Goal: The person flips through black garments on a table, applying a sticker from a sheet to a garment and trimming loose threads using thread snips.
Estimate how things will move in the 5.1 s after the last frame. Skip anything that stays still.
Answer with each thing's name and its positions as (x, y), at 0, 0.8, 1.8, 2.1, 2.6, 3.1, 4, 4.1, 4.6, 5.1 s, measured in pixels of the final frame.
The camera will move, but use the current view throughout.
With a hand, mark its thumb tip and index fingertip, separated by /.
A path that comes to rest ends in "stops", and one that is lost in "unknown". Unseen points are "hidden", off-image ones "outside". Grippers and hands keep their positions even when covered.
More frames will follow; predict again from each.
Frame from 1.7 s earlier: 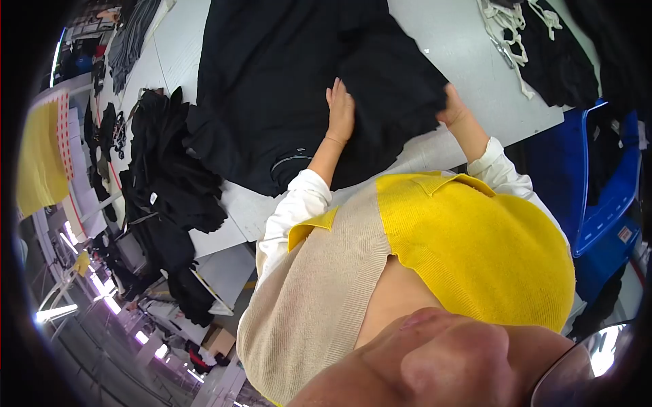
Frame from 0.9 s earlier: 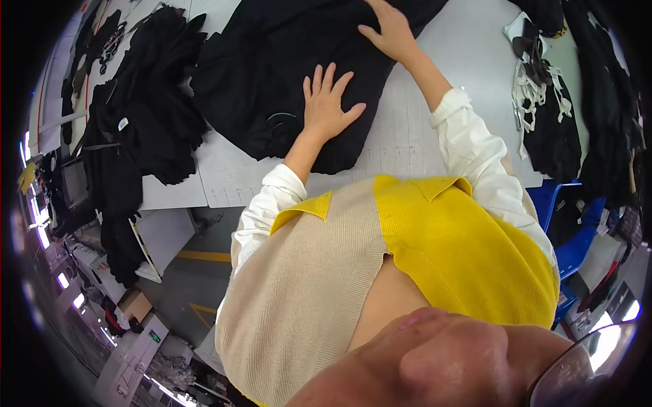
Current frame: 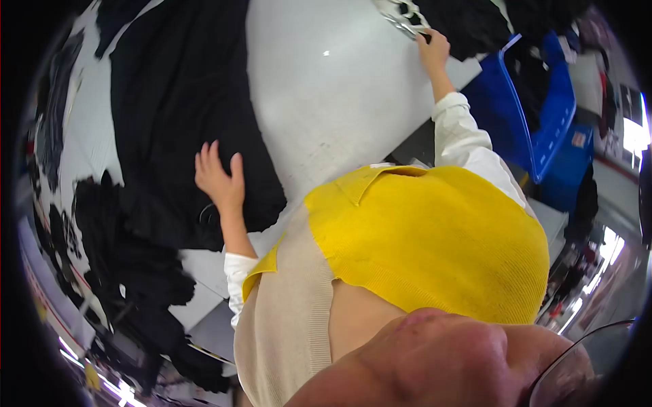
metal thread snips: (410, 30) (397, 24) (231, 88) (262, 58) (301, 53) (310, 57) (249, 104) (247, 101) (278, 89) (308, 61)
stack of black T-shirts: (185, 122) (192, 145) (184, 157) (186, 151) (198, 135) (203, 137) (191, 153) (193, 152) (195, 148) (195, 145)
left hand: (237, 156)/(218, 141) (189, 118)/(184, 112) (209, 100)/(208, 89) (225, 87)/(226, 79) (260, 77)/(263, 76) (258, 98)/(256, 93) (231, 137)/(226, 136) (245, 134)/(241, 132) (239, 103)/(243, 103) (233, 96)/(238, 92)
right hand: (418, 37)/(424, 32) (401, 32)/(403, 24) (222, 107)/(220, 81) (253, 73)/(253, 70) (292, 59)/(290, 64) (303, 63)/(303, 69) (240, 112)/(240, 111) (239, 113)/(240, 112) (265, 98)/(269, 99) (292, 63)/(289, 72)

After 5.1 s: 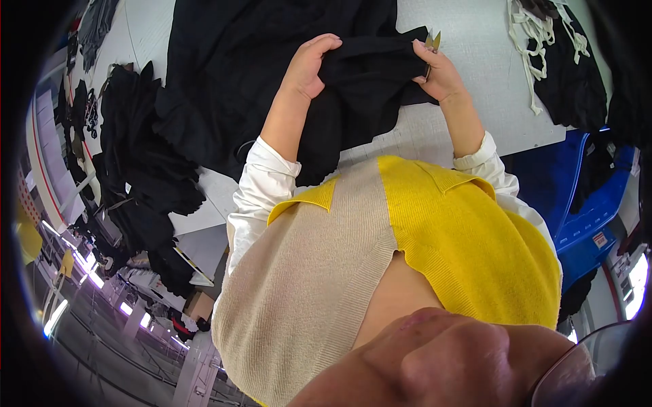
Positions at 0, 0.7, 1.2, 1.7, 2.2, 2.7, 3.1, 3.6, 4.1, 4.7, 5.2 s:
metal thread snips: (432, 47) (434, 47) (330, 40) (402, 46) (424, 46) (430, 55) (435, 55) (424, 74) (420, 68) (416, 70) (431, 63)
stack of black T-shirts: (267, 76) (275, 88) (255, 96) (264, 86) (266, 82) (268, 83) (274, 77) stops
left hand: (336, 42)/(344, 41) (254, 54)/(249, 52) (316, 82)/(311, 79) (336, 50)/(341, 50) (348, 66)/(347, 59) (376, 64)/(372, 56) (393, 60)/(393, 62) stops
right hand: (415, 41)/(406, 47) (416, 47)/(411, 46) (311, 57)/(319, 56) (377, 49)/(373, 56) (403, 52)/(398, 55) (409, 60)/(405, 62) (413, 63)/(414, 63) (419, 78)/(423, 64) (412, 74)/(419, 59) (410, 75)/(415, 63) (425, 67)/(426, 59)

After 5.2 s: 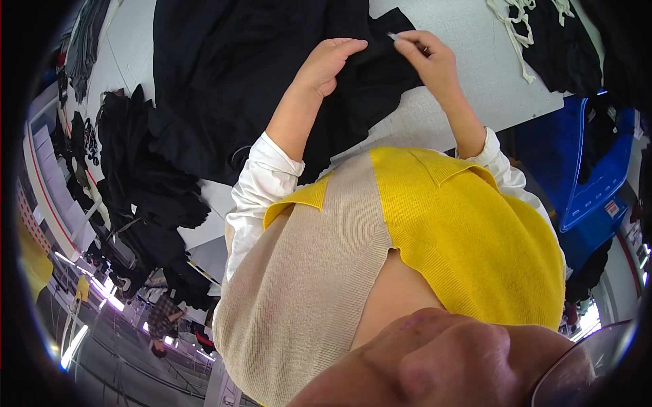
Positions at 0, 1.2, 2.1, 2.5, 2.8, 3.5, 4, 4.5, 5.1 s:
metal thread snips: (405, 42) (393, 52) (457, 41) (328, 38) (356, 48) (407, 19) (480, 40) (325, 44) (403, 22)
stack of black T-shirts: (253, 78) (252, 79) (256, 90) (237, 96) (246, 94) (248, 83) (257, 95) (239, 98) (243, 87)
left hand: (362, 43)/(366, 47) (361, 50)/(368, 52) (232, 59)/(223, 54) (306, 79)/(300, 75) (338, 64)/(332, 61) (312, 34)/(323, 33) (244, 49)/(241, 47) (311, 85)/(305, 79) (316, 36)/(323, 32)
right hand: (399, 47)/(399, 39) (391, 57)/(388, 48) (443, 42)/(441, 39) (309, 57)/(317, 54) (336, 64)/(344, 61) (391, 24)/(379, 31) (462, 37)/(457, 37) (308, 60)/(312, 54) (383, 28)/(381, 35)

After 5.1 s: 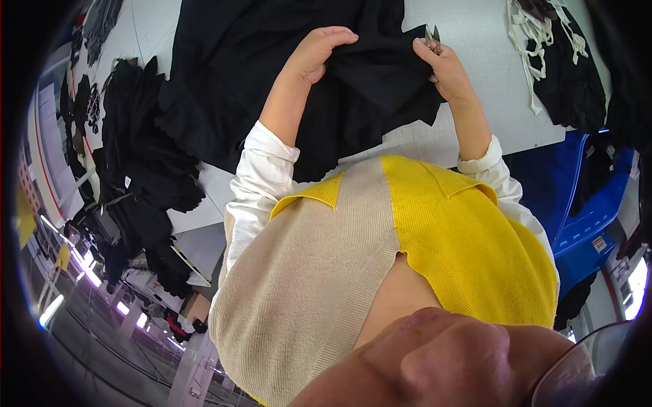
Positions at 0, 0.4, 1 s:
metal thread snips: (433, 40) (434, 42) (473, 49)
left hand: (351, 38)/(357, 35) (363, 45)/(367, 44) (262, 36)/(255, 28)
right hand: (414, 43)/(410, 48) (416, 45)/(412, 49) (456, 50)/(451, 50)

